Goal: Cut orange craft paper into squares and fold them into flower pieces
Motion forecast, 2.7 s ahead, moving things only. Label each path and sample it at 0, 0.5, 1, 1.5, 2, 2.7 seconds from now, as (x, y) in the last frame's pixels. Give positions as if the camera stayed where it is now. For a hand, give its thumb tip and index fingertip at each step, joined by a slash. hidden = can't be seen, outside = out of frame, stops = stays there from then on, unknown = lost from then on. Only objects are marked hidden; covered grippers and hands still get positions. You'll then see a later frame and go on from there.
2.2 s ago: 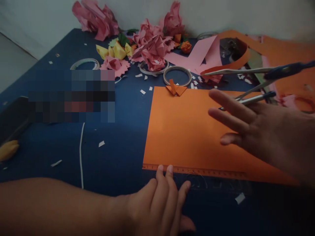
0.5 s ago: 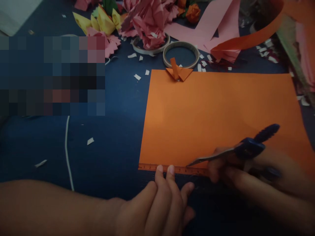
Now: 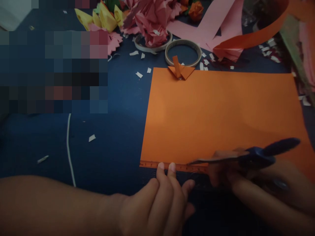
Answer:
blue and silver drawing compass: (252, 159) (256, 149) (262, 137) (267, 120) (250, 125) (249, 126)
left hand: (189, 206)/(189, 182) (189, 201)/(189, 179) (189, 200)/(194, 179) (190, 206)/(193, 181) (188, 201)/(193, 183) (187, 201)/(193, 182)

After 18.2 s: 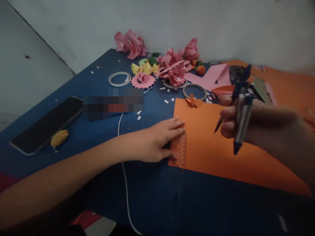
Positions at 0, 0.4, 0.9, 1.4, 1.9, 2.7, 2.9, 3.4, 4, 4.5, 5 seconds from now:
blue and silver drawing compass: (240, 102) (210, 112) (222, 122) (202, 114) (216, 119) (213, 123) stops
clear plastic ruler: (177, 164) (174, 159) (164, 158) (162, 160) (160, 162) (160, 165) stops
left hand: (175, 156)/(186, 130) (176, 139)/(181, 121) (171, 156)/(181, 125) (169, 157)/(178, 135) (167, 156)/(176, 129) (166, 160)/(175, 132) (165, 161)/(173, 134) (165, 162)/(174, 134) (165, 162)/(173, 134) (164, 161)/(172, 133) (164, 159)/(173, 134)
right hand: (229, 103)/(216, 105) (208, 106)/(204, 115) (213, 104)/(201, 129) (191, 119)/(188, 141) (192, 126)/(189, 130) (190, 128)/(185, 133) stops

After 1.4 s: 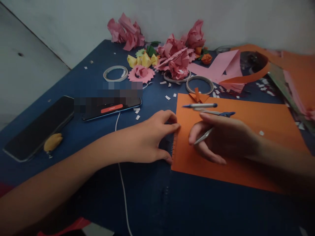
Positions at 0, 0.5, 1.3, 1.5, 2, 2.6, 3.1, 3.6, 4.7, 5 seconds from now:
blue and silver drawing compass: (213, 115) (228, 119) (225, 123) (225, 123) (225, 124) (224, 123) (224, 124) (224, 125) (213, 131) (212, 128)
clear plastic ruler: (164, 167) (162, 169) (162, 172) stops
left hand: (173, 161)/(182, 136) (170, 161)/(180, 129) (169, 165)/(178, 133) (167, 166)/(176, 136) (167, 167)/(177, 135) (167, 167)/(176, 136) (167, 165)/(176, 134) (167, 164)/(176, 135) (164, 164)/(171, 144) (165, 166)/(171, 146)
right hand: (198, 120)/(194, 147) (198, 126)/(195, 132) (196, 129)/(190, 135) (195, 129)/(190, 135) (195, 129)/(190, 135) (195, 129)/(191, 135) (194, 129)/(191, 135) (193, 130)/(191, 135) (189, 132)/(187, 137) (189, 130)/(186, 136)

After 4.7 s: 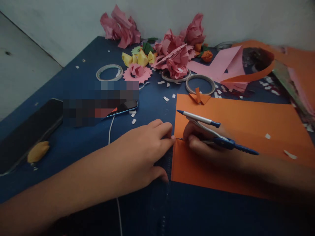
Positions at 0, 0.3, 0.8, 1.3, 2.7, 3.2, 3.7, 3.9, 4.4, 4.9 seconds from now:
blue and silver drawing compass: (218, 138) (216, 134) (210, 129) (210, 137) (281, 120) (288, 133) outside outside outside outside
clear plastic ruler: (161, 186) (161, 186) (160, 186) (161, 186) (164, 192) (165, 200) (206, 171) (205, 166) (220, 164) (223, 164)
left hand: (164, 174)/(170, 151) (164, 176)/(171, 153) (164, 172)/(170, 152) (164, 173)/(170, 152) (165, 122)/(166, 122) (170, 137)/(163, 134) (172, 127)/(156, 132) (170, 126)/(155, 134) (176, 138)/(160, 150) (180, 149)/(170, 159)
right hand: (191, 138)/(189, 143) (191, 136)/(187, 142) (185, 137)/(190, 147) (185, 140)/(195, 152) (256, 119)/(243, 107) (283, 127)/(283, 122) (291, 128)/(276, 129) (292, 126)/(283, 139) (289, 130)/(291, 145) (307, 133)/(293, 148)

